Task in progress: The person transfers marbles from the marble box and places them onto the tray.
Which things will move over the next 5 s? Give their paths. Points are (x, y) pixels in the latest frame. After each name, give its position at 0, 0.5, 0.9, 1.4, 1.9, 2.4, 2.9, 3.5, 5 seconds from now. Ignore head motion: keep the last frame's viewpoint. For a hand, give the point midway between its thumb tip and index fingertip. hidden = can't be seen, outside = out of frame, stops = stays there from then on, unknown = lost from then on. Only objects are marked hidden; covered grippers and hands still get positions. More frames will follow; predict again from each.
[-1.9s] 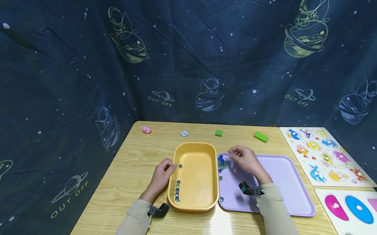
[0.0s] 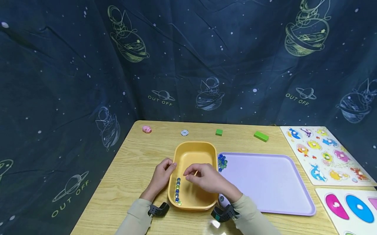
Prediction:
blue glass marble: (177, 191) (177, 191) (181, 186) (185, 180) (189, 174) (229, 151) (233, 160) (231, 162) hidden
right hand: (181, 175) (174, 191) (172, 198) (174, 202) (184, 175) (221, 152) (228, 159) (228, 158) (172, 198)

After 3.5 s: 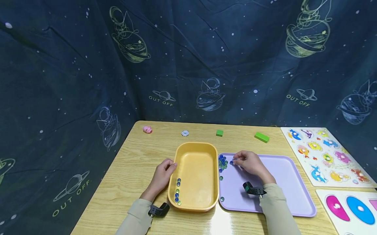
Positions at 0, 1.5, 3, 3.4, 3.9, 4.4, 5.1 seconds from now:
pale green glass marble: (179, 203) hidden (216, 158) (232, 159) (233, 165) hidden hidden
right hand: (228, 159) (173, 198) (208, 159) (225, 160) (228, 162) (216, 156) (174, 189)

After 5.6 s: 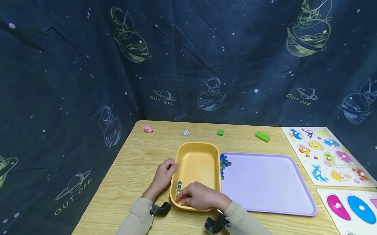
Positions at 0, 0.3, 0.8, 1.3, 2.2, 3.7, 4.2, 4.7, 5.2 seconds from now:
blue glass marble: hidden hidden hidden (199, 172) (239, 157) hidden hidden hidden hidden
yellow-green glass marble: (178, 191) (178, 191) (178, 191) (178, 191) (178, 191) (178, 191) (178, 191) (178, 191) (189, 180)
right hand: (174, 201) (177, 202) (176, 196) (193, 174) (232, 158) (192, 169) (176, 189) (176, 199) (177, 203)

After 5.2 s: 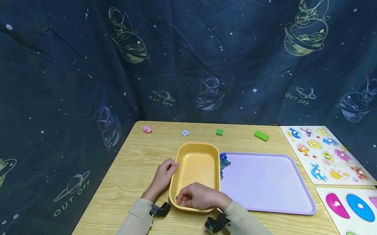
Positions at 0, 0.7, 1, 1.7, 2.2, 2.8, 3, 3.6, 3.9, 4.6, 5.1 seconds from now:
yellow-green glass marble: (185, 188) (196, 171) (224, 154) (237, 161) (232, 163) hidden hidden hidden hidden hidden hidden
right hand: (176, 203) (191, 172) (216, 155) (230, 160) (228, 152) (189, 170) (178, 182) (173, 198) (174, 201) (176, 203) (178, 199)

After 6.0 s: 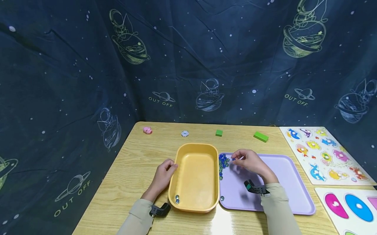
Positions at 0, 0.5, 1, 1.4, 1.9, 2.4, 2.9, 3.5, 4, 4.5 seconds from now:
blue glass marble: (233, 159) (231, 167) (228, 169) hidden hidden hidden hidden hidden hidden hidden
blue-green glass marble: (177, 201) (177, 201) (177, 201) (177, 201) (177, 201) (177, 201) hidden hidden (186, 183) (212, 162)
right hand: (226, 160) (226, 168) (226, 167) (219, 158) (186, 173) (175, 192) (175, 201) (178, 202) (182, 182) (207, 162)

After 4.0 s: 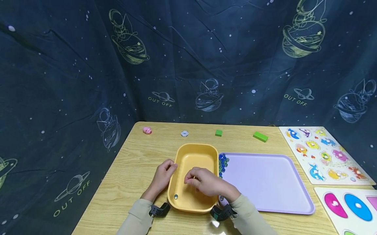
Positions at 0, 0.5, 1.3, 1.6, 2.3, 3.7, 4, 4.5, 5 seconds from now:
blue-green glass marble: (186, 182) (212, 161) (236, 163) (231, 168) (229, 166) hidden hidden hidden hidden
right hand: (181, 182) (206, 162) (230, 165) (225, 169) (223, 167) (175, 191) (172, 200) (175, 205) (179, 190)

